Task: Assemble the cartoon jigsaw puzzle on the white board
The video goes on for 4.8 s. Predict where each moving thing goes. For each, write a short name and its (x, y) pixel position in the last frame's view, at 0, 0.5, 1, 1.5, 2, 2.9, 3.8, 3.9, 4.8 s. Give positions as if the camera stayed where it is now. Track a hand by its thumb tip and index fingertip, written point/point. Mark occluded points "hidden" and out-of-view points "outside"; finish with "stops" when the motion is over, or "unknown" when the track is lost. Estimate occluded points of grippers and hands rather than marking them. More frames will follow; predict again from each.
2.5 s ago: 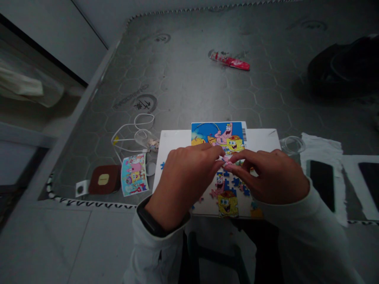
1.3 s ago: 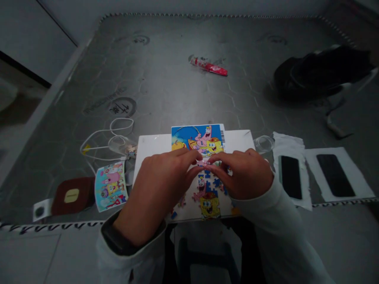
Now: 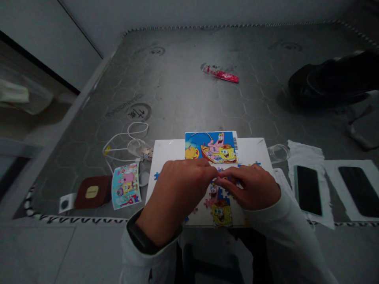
pink multicolored jigsaw piece: (217, 177) (220, 179) (223, 180) (227, 176) (224, 174) (224, 175) (225, 176) (224, 176) (228, 177)
left hand: (205, 176)/(210, 178) (210, 177)/(213, 179) (211, 178)/(215, 180) (218, 173)/(219, 169) (214, 176)/(211, 171) (216, 178)/(211, 173) (211, 178)/(210, 177) (211, 177)/(209, 178) (197, 175)/(196, 176)
right hand: (215, 180)/(218, 177) (222, 182)/(224, 179) (226, 182)/(233, 182) (230, 174)/(231, 181) (226, 175)/(227, 178) (226, 180)/(224, 172) (226, 180)/(236, 179) (226, 179)/(236, 178) (231, 176)/(230, 170)

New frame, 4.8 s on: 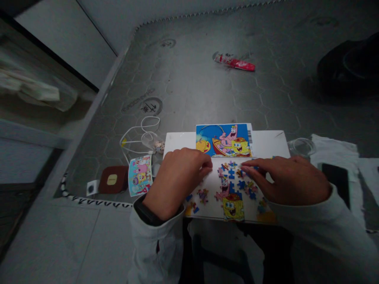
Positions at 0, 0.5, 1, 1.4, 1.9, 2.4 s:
pink multicolored jigsaw piece: (240, 171) (247, 167) (249, 166) (249, 167) (246, 168) (246, 167)
left hand: (208, 168)/(207, 169) (223, 176)/(219, 168) (217, 173)/(211, 172) (212, 171)/(206, 173) (223, 179)/(211, 179) (227, 196)/(213, 188)
right hand: (244, 170)/(243, 164) (253, 168)/(250, 161) (255, 164)/(252, 161) (256, 167)/(252, 161) (249, 171)/(252, 168) (246, 179)/(252, 175)

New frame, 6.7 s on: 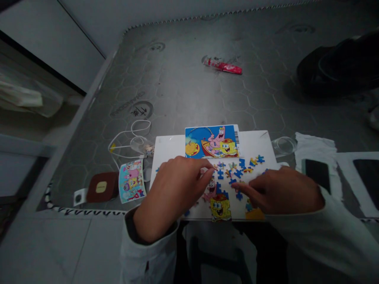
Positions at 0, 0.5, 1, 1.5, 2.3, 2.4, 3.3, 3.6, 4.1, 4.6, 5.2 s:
left hand: (209, 169)/(210, 171) (208, 174)/(204, 180) (209, 173)/(203, 179) (207, 170)/(198, 178) (191, 170)/(187, 171) (187, 172)/(183, 173) (171, 174)/(170, 173) (183, 180)/(178, 176) (181, 179)/(179, 179) (188, 182)/(188, 182) (198, 191)/(205, 193)
right hand: (234, 184)/(252, 199) (224, 200)/(241, 206) (223, 201)/(239, 206) (222, 202)/(239, 207) (226, 186)/(245, 202) (225, 187)/(244, 202) unknown

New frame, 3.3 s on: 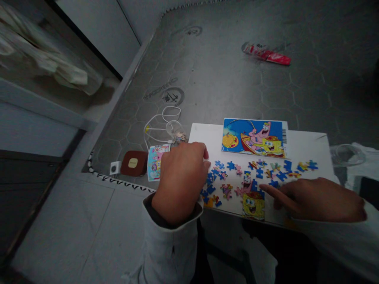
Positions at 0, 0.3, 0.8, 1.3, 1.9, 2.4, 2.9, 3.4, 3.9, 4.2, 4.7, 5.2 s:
left hand: (205, 162)/(204, 161) (216, 170)/(210, 165) (214, 169)/(212, 168) (222, 173)/(223, 173) (232, 184)/(239, 187) (235, 190)/(233, 188) (230, 174)/(233, 177) (227, 189)/(231, 187) (207, 163)/(207, 164) (200, 159)/(200, 157) (197, 164)/(195, 164) (204, 171)/(205, 169)

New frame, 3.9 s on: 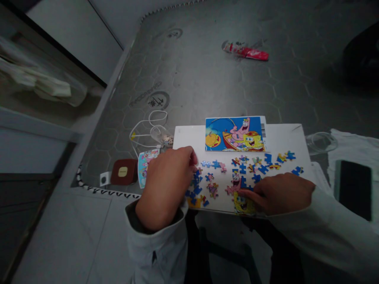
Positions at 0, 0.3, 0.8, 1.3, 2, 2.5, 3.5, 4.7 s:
left hand: (192, 165)/(192, 165) (185, 162)/(185, 159) (182, 166)/(181, 167) (190, 173)/(191, 171) (212, 183)/(219, 182) (220, 170)/(221, 158) (212, 170)/(219, 168) (231, 174)/(236, 164)
right hand: (239, 187)/(258, 199) (238, 187)/(258, 201) (239, 188)/(258, 202) (238, 189)/(256, 201) (239, 189)/(257, 201) (237, 188)/(257, 198) (273, 180)/(280, 180) (266, 179)/(267, 177)

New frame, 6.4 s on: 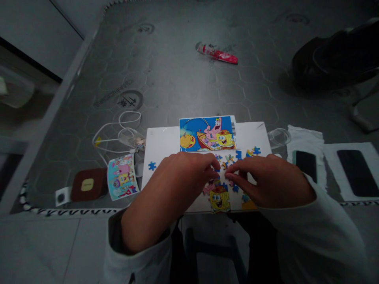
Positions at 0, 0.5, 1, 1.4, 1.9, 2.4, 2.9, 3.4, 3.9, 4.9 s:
pink jigsaw piece: (218, 171) (215, 179) hidden hidden hidden hidden hidden hidden hidden (197, 173)
blue and yellow jigsaw piece: (226, 174) (220, 180) (218, 181) hidden hidden hidden hidden hidden hidden hidden
left hand: (210, 175)/(212, 172) (205, 175)/(214, 177) (206, 180)/(211, 176) (203, 188)/(205, 185) (201, 186)/(205, 184) (203, 184)/(204, 184) (203, 183)/(203, 184) (203, 182)/(202, 183) (201, 188)/(195, 184) (193, 189)/(189, 183)
right hand: (228, 172)/(227, 175) (220, 180)/(221, 179) (219, 178)/(221, 179) (214, 186)/(221, 186) (216, 189)/(221, 188) stops

